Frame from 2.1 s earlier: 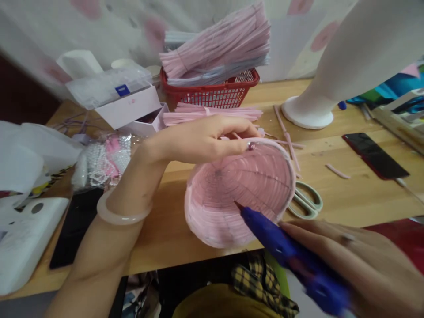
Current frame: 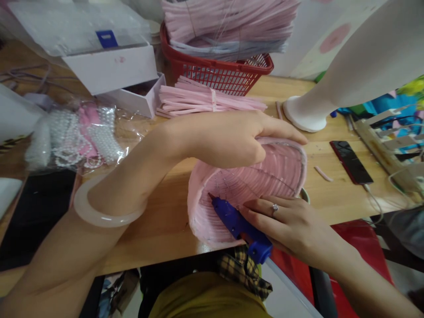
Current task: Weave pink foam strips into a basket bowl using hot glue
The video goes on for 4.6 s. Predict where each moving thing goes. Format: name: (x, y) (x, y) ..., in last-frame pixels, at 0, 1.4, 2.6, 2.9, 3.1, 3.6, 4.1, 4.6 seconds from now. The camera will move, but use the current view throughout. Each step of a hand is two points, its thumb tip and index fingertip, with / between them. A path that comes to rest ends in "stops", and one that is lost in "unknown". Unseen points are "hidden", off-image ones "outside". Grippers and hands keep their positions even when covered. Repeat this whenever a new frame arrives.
pink woven basket bowl: (242, 187) (242, 185) (244, 191) (245, 189) (243, 182) (235, 183) (258, 189) (253, 192)
blue hot glue gun: (238, 225) (239, 218) (236, 230) (233, 232) (245, 231) (225, 211) (228, 223) (215, 226)
left hand: (253, 143)/(302, 146) (251, 141)/(302, 148) (251, 148)/(306, 151) (250, 146)/(303, 148) (234, 142)/(289, 143) (207, 156)/(258, 117) (224, 181)/(270, 149) (230, 185)/(281, 155)
right hand: (254, 217)/(244, 218) (252, 219)/(239, 208) (257, 223)/(241, 221) (253, 225)/(239, 222) (265, 227)/(245, 218) (229, 215)/(223, 207) (239, 224)/(227, 213) (225, 226)/(215, 219)

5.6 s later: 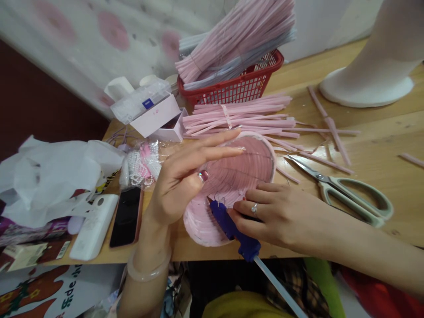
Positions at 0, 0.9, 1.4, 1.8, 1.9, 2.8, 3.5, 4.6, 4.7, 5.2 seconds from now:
blue hot glue gun: (233, 228) (231, 227) (247, 238) (246, 236) (246, 237) (245, 224) (246, 216) (248, 219) (248, 218) (247, 229)
left hand: (216, 175)/(249, 153) (216, 177)/(250, 157) (217, 181)/(250, 160) (214, 183)/(251, 160) (213, 184)/(249, 162) (211, 180)/(249, 163) (210, 185)/(248, 164) (209, 184)/(243, 164) (209, 185)/(245, 165) (210, 186)/(247, 165)
right hand: (240, 221)/(237, 222) (242, 216)/(236, 218) (259, 230)/(242, 224) (256, 237)/(239, 222) (256, 235)/(238, 222) (252, 228)/(237, 213) (249, 224)/(244, 213) (252, 222)/(239, 211) (249, 223)/(238, 209) (255, 224)/(238, 214)

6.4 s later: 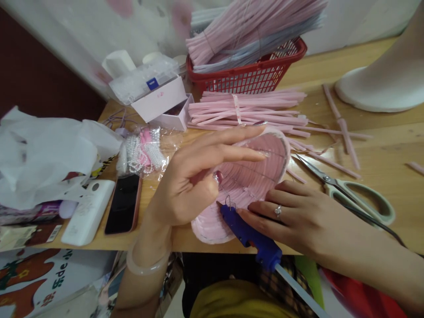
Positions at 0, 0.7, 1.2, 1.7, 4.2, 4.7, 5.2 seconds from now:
pink woven basket bowl: (239, 182) (239, 182) (221, 179) (216, 178) (236, 166) hidden hidden
blue hot glue gun: (248, 235) (244, 233) (273, 223) (310, 211) (331, 174) (357, 216) (282, 218)
left hand: (217, 179)/(269, 158) (225, 177)/(269, 159) (179, 164)/(206, 149) (158, 144)/(188, 135) (237, 102)/(261, 92) unknown
right hand: (268, 226)/(241, 212) (261, 217)/(237, 210) unknown

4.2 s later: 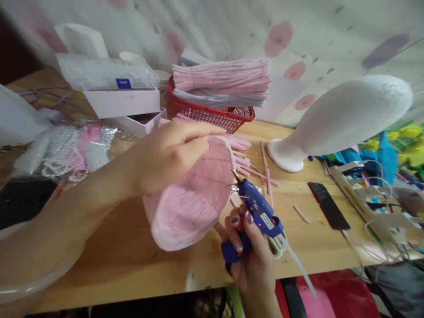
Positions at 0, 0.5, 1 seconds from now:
blue hot glue gun: (257, 212) (267, 247) (221, 247)
right hand: (243, 215)/(239, 214) (247, 253)/(243, 245) (207, 252)/(219, 235)

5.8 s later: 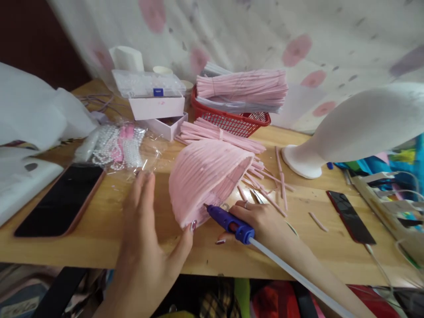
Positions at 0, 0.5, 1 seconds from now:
pink woven basket bowl: (207, 181) (218, 175) (222, 174)
blue hot glue gun: (229, 223) (236, 227) (235, 234)
left hand: (184, 218)/(154, 171) (179, 204)/(173, 174) (184, 208)/(183, 189)
right hand: (218, 230)/(234, 226) (222, 236)/(236, 231) (218, 240)/(234, 235)

